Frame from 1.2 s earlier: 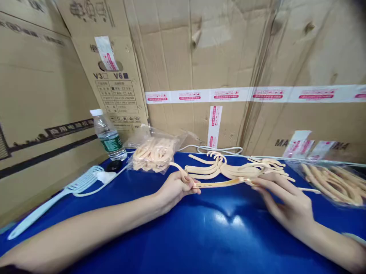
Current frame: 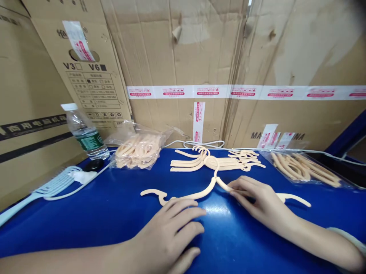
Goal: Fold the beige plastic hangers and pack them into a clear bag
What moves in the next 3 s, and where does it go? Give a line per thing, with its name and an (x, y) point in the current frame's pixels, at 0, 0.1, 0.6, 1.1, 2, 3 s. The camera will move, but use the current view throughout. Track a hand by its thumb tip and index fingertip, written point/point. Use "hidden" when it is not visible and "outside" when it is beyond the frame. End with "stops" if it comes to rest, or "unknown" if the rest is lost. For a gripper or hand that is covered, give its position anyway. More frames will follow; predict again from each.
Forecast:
beige plastic hanger: (215, 178) (212, 187) (210, 180) (209, 178) stops
left hand: (195, 248)/(208, 240) (194, 246)/(205, 226) (193, 230)/(201, 206) (191, 229)/(200, 205) (189, 227)/(200, 206) (191, 214)/(199, 200)
right hand: (234, 191)/(229, 194) (232, 196)/(228, 201) (228, 185)/(223, 187) (256, 181)/(251, 179) (264, 158)/(258, 156) (237, 149)/(234, 153)

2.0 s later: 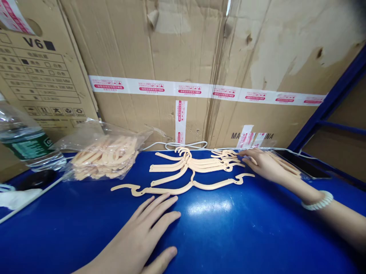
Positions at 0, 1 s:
left hand: (169, 247)/(182, 218) (171, 232)/(181, 213)
right hand: (243, 158)/(238, 156) (219, 150)/(217, 154)

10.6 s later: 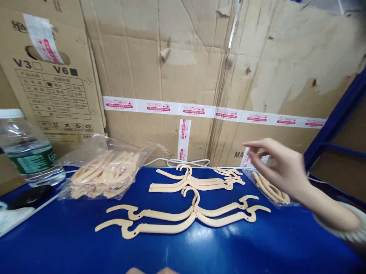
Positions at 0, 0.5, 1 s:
beige hanger end piece: hidden (228, 172) (205, 172)
right hand: (245, 157)/(242, 151) (239, 172)/(234, 173) (221, 176)/(221, 175)

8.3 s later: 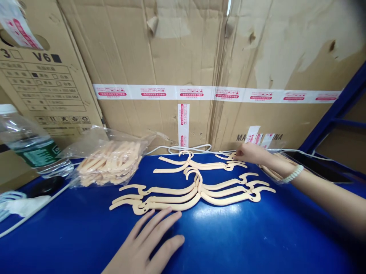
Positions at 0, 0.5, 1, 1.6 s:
beige hanger end piece: (227, 158) (232, 144) (176, 204) (143, 213)
right hand: (233, 157)/(240, 158) (242, 146)/(244, 149) (182, 226)/(190, 238) (208, 169)/(211, 170)

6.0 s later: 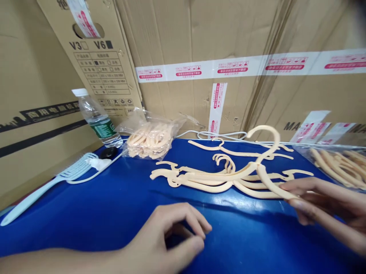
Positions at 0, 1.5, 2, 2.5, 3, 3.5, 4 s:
beige plastic hanger: (257, 164) (244, 181) stops
beige hanger end piece: (276, 146) (276, 146) (276, 146) (276, 146) (284, 145) (223, 179) (193, 192)
left hand: (207, 238)/(203, 243) (199, 253)/(211, 211) unknown
right hand: (290, 208)/(281, 190) (282, 190)/(262, 172) (280, 192)/(261, 172) (296, 148)/(293, 149) (297, 144)/(307, 145) (247, 182)/(250, 193) (239, 153)/(236, 153)

